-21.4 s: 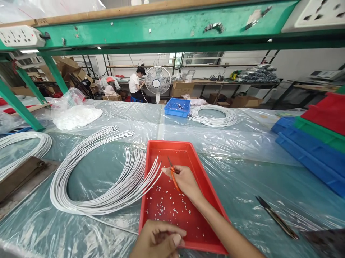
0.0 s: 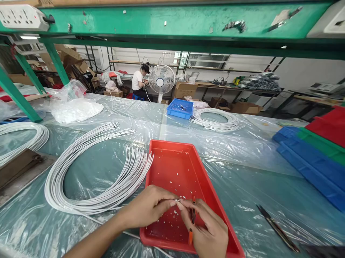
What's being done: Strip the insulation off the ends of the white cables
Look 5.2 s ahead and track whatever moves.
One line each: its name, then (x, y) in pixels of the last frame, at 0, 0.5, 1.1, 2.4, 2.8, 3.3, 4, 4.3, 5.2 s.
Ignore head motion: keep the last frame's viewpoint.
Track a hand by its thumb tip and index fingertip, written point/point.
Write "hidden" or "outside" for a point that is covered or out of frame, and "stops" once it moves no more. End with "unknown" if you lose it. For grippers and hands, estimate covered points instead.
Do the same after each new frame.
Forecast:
orange-handled scissors: (192, 224) (189, 217) (187, 212) (188, 208) (191, 210) (201, 209) (197, 221) (197, 220) (198, 229)
single white cable: (176, 201) (173, 198) (170, 194) (139, 193) (174, 198) (169, 195) (175, 204) (175, 205) (174, 207)
left hand: (179, 203)/(186, 213) (175, 198)/(179, 207) (169, 196)/(174, 197) (165, 199)/(172, 196) (168, 200)/(176, 196) (166, 197)/(174, 198) (174, 205)/(182, 205) (173, 207)/(177, 211) (172, 213)/(179, 210)
right hand: (183, 208)/(180, 207) (178, 201)/(178, 205) (179, 204)/(176, 202) (174, 197)/(173, 201) (171, 205)/(178, 203) (185, 201)/(188, 200) (180, 207)/(179, 203) (180, 203)/(181, 213) (181, 213)/(176, 212)

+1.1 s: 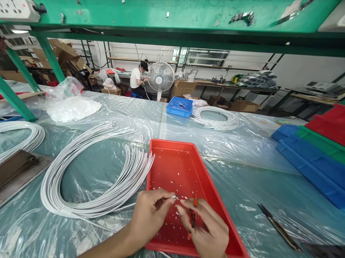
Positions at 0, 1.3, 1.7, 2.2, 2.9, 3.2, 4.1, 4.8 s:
orange-handled scissors: (193, 216) (193, 212) (197, 214) (206, 213) (203, 226) (204, 226) (206, 235) (202, 239)
single white cable: (174, 197) (142, 196) (178, 201) (173, 198) (180, 208) (179, 209) (179, 212) (183, 216)
left hand: (173, 199)/(178, 200) (169, 203)/(176, 199) (172, 203)/(180, 199) (170, 200)/(179, 202) (179, 209)/(187, 208) (178, 211)/(181, 215) (177, 219)/(184, 215) (177, 220)/(185, 219)
right hand: (183, 208)/(181, 206) (179, 200)/(177, 204) (175, 209)/(183, 207) (189, 204)/(192, 202) (185, 211)/(183, 207) (185, 207)/(186, 218) (186, 218)/(182, 217) (190, 219)/(188, 225)

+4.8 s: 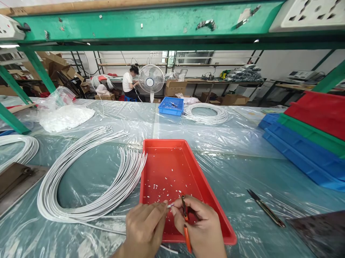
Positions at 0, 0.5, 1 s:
orange-handled scissors: (186, 224) (190, 231) (185, 226)
right hand: (175, 208)/(174, 213) (182, 219)/(180, 222) (169, 211)/(170, 212)

